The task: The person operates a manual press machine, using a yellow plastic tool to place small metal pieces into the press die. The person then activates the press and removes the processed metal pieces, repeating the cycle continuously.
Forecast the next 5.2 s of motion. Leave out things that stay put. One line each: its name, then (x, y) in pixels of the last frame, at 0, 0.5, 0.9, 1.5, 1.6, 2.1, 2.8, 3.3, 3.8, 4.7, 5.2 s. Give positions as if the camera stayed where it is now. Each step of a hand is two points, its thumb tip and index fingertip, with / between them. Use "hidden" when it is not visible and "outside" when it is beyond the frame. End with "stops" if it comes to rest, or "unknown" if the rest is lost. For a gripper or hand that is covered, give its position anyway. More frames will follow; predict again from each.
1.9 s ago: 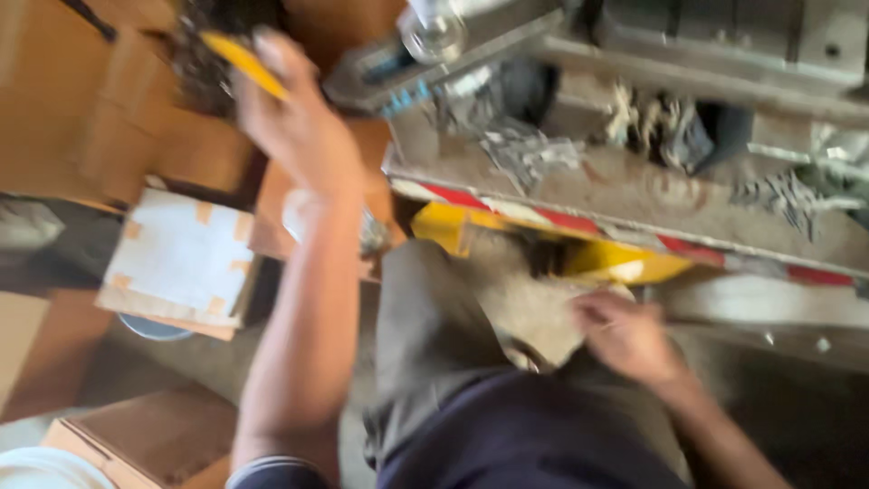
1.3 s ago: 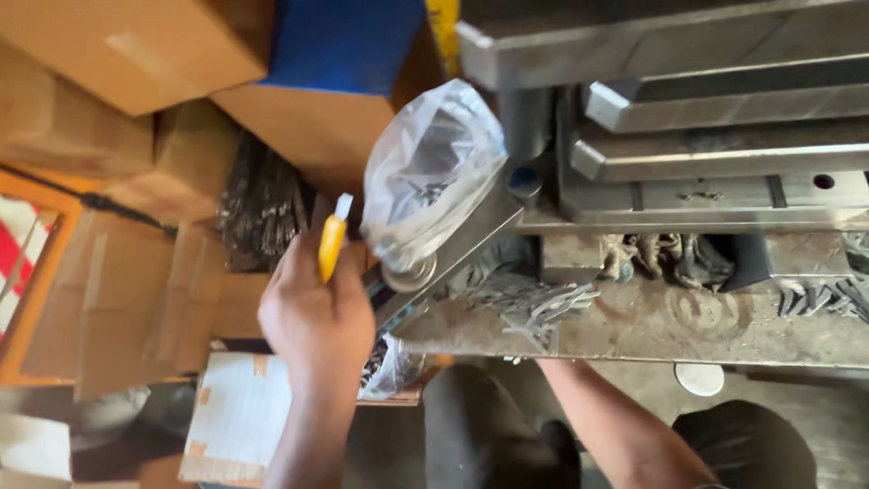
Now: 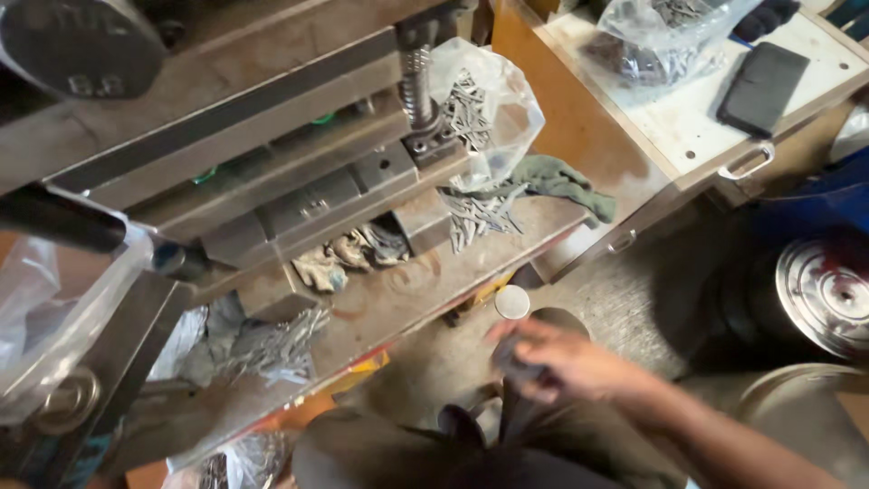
yellow utility knife: hidden (473, 326) (414, 319) (362, 312) (353, 316) (333, 319) (318, 319) (294, 192) (295, 208) (281, 189) (322, 208)
dark metal ring: (516, 357) (558, 285) (449, 311) (397, 312) (383, 312) (367, 315) (353, 315) (334, 188) (347, 181) (341, 180) (362, 198)
thin metal strip: hidden hidden hidden hidden (499, 174) (368, 175) (334, 187) hidden hidden hidden hidden
left hand: (341, 367)/(326, 355) (495, 339)/(472, 302) (436, 325)/(435, 317) (387, 322)/(388, 316) (379, 328)/(381, 315) (356, 327)/(364, 332) (341, 325)/(354, 334) (335, 190)/(350, 200) (347, 195)/(351, 201) (336, 187)/(339, 192) (369, 210)/(372, 215)
right hand: (519, 341)/(498, 339) (564, 283)/(547, 261) (495, 278)/(487, 249) (527, 183)/(525, 170) (529, 173)/(529, 159) (407, 172)/(411, 164) (346, 193)/(354, 169) (366, 142)/(370, 135) (371, 148)/(382, 128) (385, 131)/(390, 119) (390, 120)/(397, 112)

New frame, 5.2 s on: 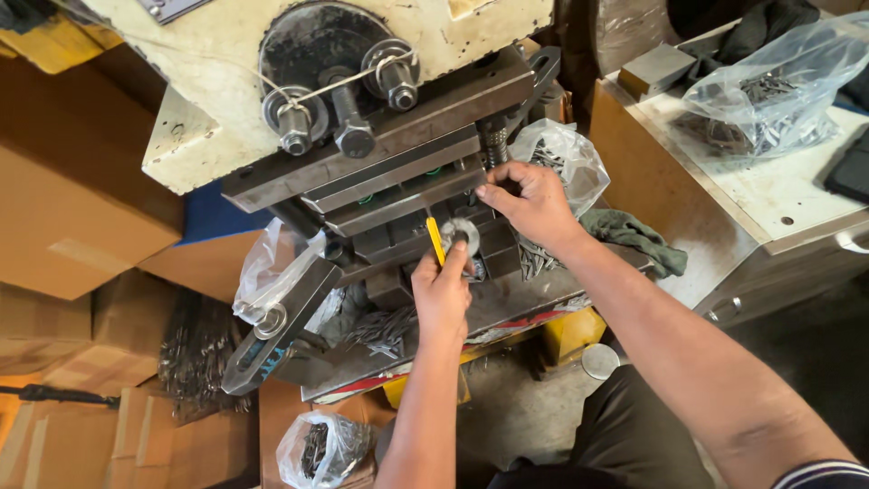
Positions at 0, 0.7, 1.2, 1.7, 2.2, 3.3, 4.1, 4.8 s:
yellow utility knife: (434, 239) (455, 242) (446, 229) (445, 225) (444, 231) (438, 231) (443, 223) (463, 224)
dark metal ring: (459, 236) (464, 225) (448, 216) (434, 224) (433, 227) (428, 229) (434, 227) (449, 219)
left hand: (461, 243)/(464, 249) (471, 237)/(472, 240) (462, 224)/(472, 233) (447, 232)/(452, 232) (444, 237)/(450, 237) (442, 235)/(451, 243) (448, 232)/(455, 244) (459, 236)/(454, 223)
right hand: (482, 192)/(488, 189) (465, 191)/(472, 187) (466, 188)/(469, 183) (480, 179)/(482, 175) (483, 180)/(487, 179) (459, 197)/(453, 195) (463, 192)/(463, 190) (496, 179)/(497, 174)

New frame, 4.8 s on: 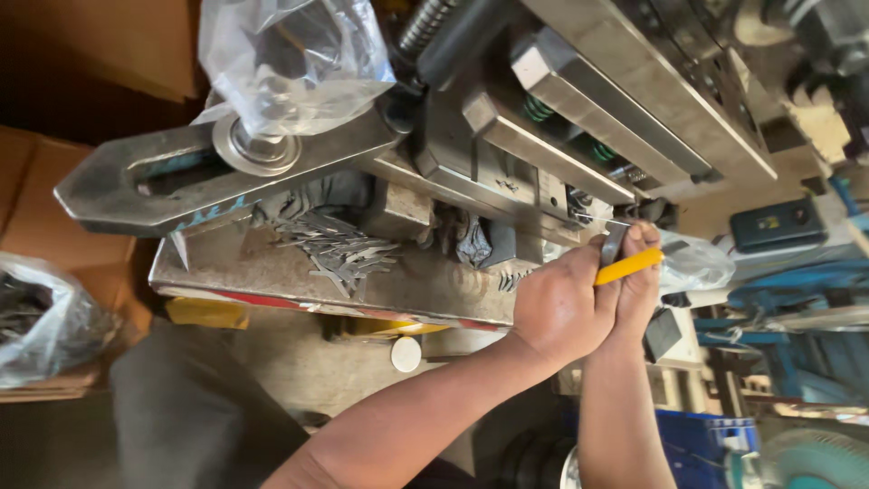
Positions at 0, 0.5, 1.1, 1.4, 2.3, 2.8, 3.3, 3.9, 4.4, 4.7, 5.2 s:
yellow utility knife: (627, 266) (475, 373) (240, 373) (303, 299) hidden hidden (323, 365) (413, 428) (398, 432) (337, 398) (327, 375)
dark metal ring: (612, 244) (488, 362) (365, 322) (320, 308) hidden hidden hidden hidden hidden hidden hidden
thin metal strip: hidden (614, 302) (593, 306) (586, 303) (577, 281) (575, 285) (587, 289) (458, 400) (432, 418) (473, 339) (566, 164)
left hand: (614, 273)/(605, 248) (480, 383)/(471, 373) (253, 384)/(238, 368) (317, 316)/(314, 315) (321, 259)/(320, 253) (321, 246)/(328, 246) (335, 309)/(336, 318) (447, 423)/(442, 412) (428, 431)/(420, 429) (363, 419)/(365, 421) (336, 399)/(343, 398)
right hand: (632, 235)/(632, 230) (631, 299)/(633, 303) (612, 309)/(615, 310) (604, 305)/(607, 306) (597, 284)/(598, 283) (593, 288)/(595, 286) (607, 291)/(610, 291) (473, 400)/(469, 395) (441, 423)/(442, 419) (519, 365)/(514, 361) (584, 189)/(592, 185)

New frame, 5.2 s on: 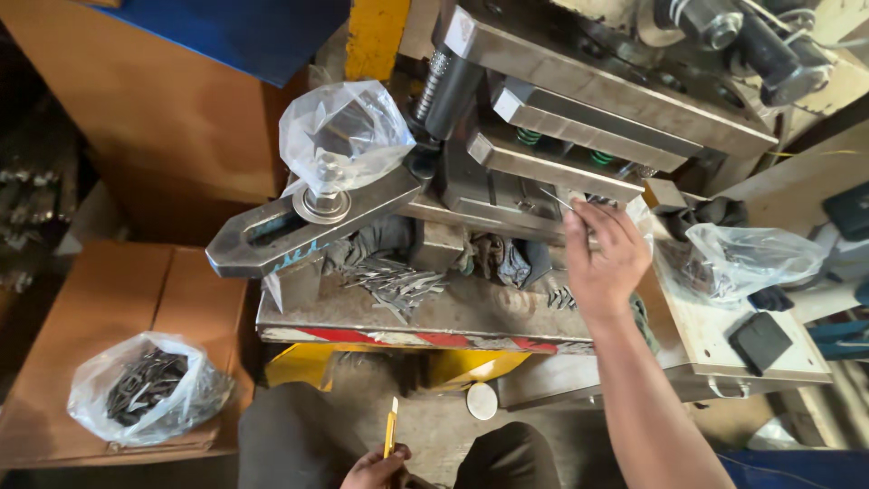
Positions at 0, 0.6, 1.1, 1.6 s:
right hand: (573, 213)/(579, 209) (565, 205)/(571, 204) (568, 225)/(563, 217) (499, 215)/(524, 171)

